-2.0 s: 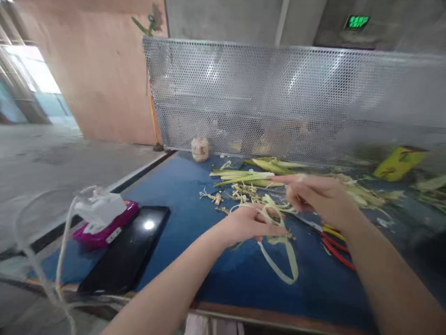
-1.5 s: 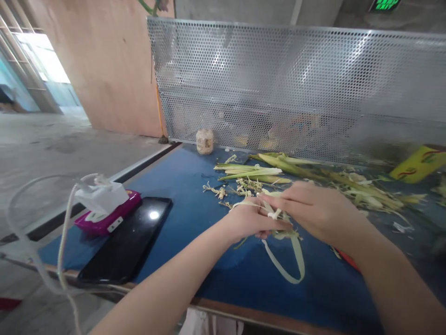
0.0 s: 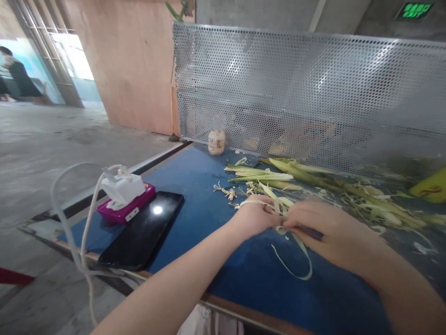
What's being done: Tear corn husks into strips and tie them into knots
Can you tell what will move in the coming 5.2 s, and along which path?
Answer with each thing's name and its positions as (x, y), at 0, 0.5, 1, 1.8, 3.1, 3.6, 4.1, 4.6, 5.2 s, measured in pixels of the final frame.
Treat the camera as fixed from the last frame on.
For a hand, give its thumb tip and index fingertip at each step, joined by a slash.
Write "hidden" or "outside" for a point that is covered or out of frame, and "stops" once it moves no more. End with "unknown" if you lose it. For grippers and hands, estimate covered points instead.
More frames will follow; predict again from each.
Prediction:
pale green corn husk strips: (282, 219) (282, 217) (282, 216) (287, 209) (289, 207) (296, 204) (294, 213) (295, 211) (296, 208)
left hand: (286, 224)/(287, 218) (293, 226)/(284, 218) (285, 228)/(281, 218) (297, 200)/(287, 198) (288, 199)/(288, 191) (291, 185)/(294, 190) (303, 200)/(299, 190) (306, 203)/(309, 194) (305, 203)/(305, 184)

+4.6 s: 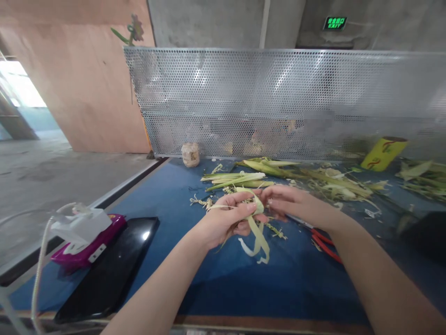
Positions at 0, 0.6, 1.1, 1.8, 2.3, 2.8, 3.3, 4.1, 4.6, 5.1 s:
pale green corn husk strips: (255, 212) (255, 209) (255, 205) (258, 215) (255, 210) (246, 208) (249, 204) (246, 198) (252, 195) (256, 195)
left hand: (258, 204)/(264, 194) (258, 204)/(261, 185) (262, 210)/(263, 194) (270, 226)/(259, 194) (269, 225)/(261, 193) (244, 186)/(250, 183) (250, 195)/(250, 189) (237, 191)/(235, 179) (251, 192)/(241, 180) (250, 192)/(241, 180)
right hand: (265, 202)/(261, 208) (263, 208)/(252, 202) (275, 192)/(272, 194) (255, 202)/(261, 212) (244, 192)/(241, 201) (253, 201)/(245, 201) (244, 207)/(241, 204) (245, 204)/(242, 203) (252, 194)/(251, 197) (260, 187)/(259, 191)

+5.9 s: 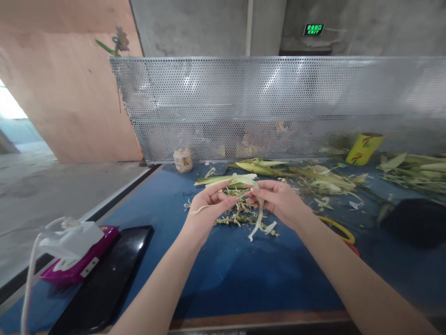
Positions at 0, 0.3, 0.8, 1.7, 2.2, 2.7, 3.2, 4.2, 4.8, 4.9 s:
pale green corn husk strips: (246, 194) (247, 191) (245, 190) (238, 200) (238, 201) (237, 203) (241, 207) (242, 201) (244, 204) (246, 206)
left hand: (238, 196)/(231, 181) (233, 194)/(232, 179) (240, 194)/(240, 187) (238, 192)/(233, 177) (239, 195)/(225, 178) (236, 193)/(213, 174) (241, 199)/(220, 165) (240, 195)/(223, 171) (245, 199)/(227, 175) (248, 203)/(231, 178)
right hand: (250, 189)/(247, 189) (252, 186)/(250, 187) (246, 198)/(239, 190) (241, 207)/(235, 197) (241, 205)/(239, 194) (245, 201)/(242, 202) (240, 201)/(236, 206) (243, 212)/(241, 191) (255, 204)/(240, 186) (253, 203)/(238, 189)

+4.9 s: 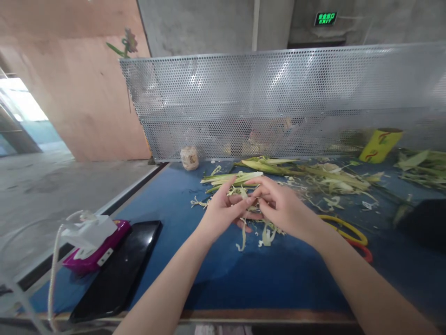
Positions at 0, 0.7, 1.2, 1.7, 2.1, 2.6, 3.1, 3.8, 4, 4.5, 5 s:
pale green corn husk strips: (252, 203) (252, 204) (240, 202) (243, 203) (248, 204) (247, 203) (250, 205) (251, 204) (252, 204) (252, 202) (250, 205)
left hand: (254, 200)/(237, 175) (248, 196)/(238, 183) (243, 193)/(224, 180) (237, 190)/(218, 177) (247, 196)/(223, 172) (246, 197)/(214, 176) (249, 199)/(209, 171) (241, 193)/(204, 172) (238, 192)/(204, 173) (236, 190)/(205, 176) (252, 202)/(224, 190)
right hand: (260, 201)/(244, 186) (261, 176)/(258, 174) (247, 200)/(244, 191) (256, 197)/(248, 196) (243, 196)/(251, 201) (246, 196)/(242, 197) (249, 196)/(246, 206) (255, 192)/(261, 199) (256, 189)/(261, 197) (257, 185)/(263, 195) (253, 189)/(255, 193)

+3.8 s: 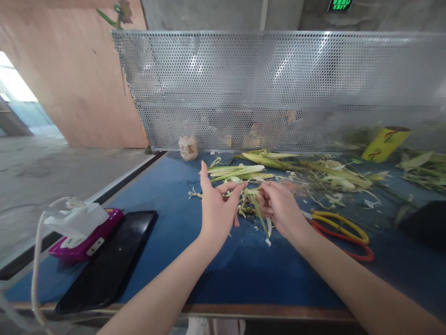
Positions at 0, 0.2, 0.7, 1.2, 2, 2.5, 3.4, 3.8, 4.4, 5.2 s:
pale green corn husk strips: (254, 198) (254, 197) (255, 195) (252, 199) (243, 201) (250, 192) (242, 194) (244, 194) (249, 199) (250, 202)
left hand: (244, 186)/(204, 162) (241, 184)/(204, 163) (238, 183)/(205, 166) (255, 195)/(224, 182) (245, 188)/(219, 182) (246, 190)/(211, 170) (237, 188)/(196, 156) (240, 188)/(199, 160) (246, 197)/(210, 164) (248, 197)/(214, 168)
right hand: (258, 185)/(264, 193) (259, 182)/(265, 191) (260, 178)/(267, 189) (257, 182)/(258, 187) (245, 215)/(237, 216) (256, 193)/(252, 196) (259, 208)/(260, 198) (263, 197)/(271, 195) (260, 199)/(264, 211) (252, 203)/(257, 217)

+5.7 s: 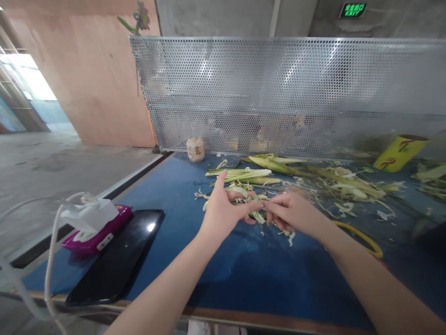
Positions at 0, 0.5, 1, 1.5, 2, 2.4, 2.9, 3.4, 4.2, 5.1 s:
pale green corn husk strips: (257, 207) (258, 207) (257, 205) (260, 204) (258, 202) (259, 211) (259, 209) (250, 210) (258, 206) (269, 201)
left hand: (266, 205)/(225, 171) (258, 204)/(228, 169) (266, 212)/(239, 174) (266, 220)/(245, 176) (272, 214)/(246, 179) (265, 211)/(244, 180) (262, 217)/(246, 177) (281, 229)/(274, 212) (280, 230)/(239, 181) unknown
right hand: (259, 203)/(269, 225) (273, 231)/(262, 233) (270, 206)/(269, 208) (266, 196)/(270, 208) (262, 199)/(276, 215) (268, 205)/(272, 213) (266, 211)/(263, 218) (260, 204)/(241, 200) (252, 198)/(254, 205) (280, 190)/(290, 191)

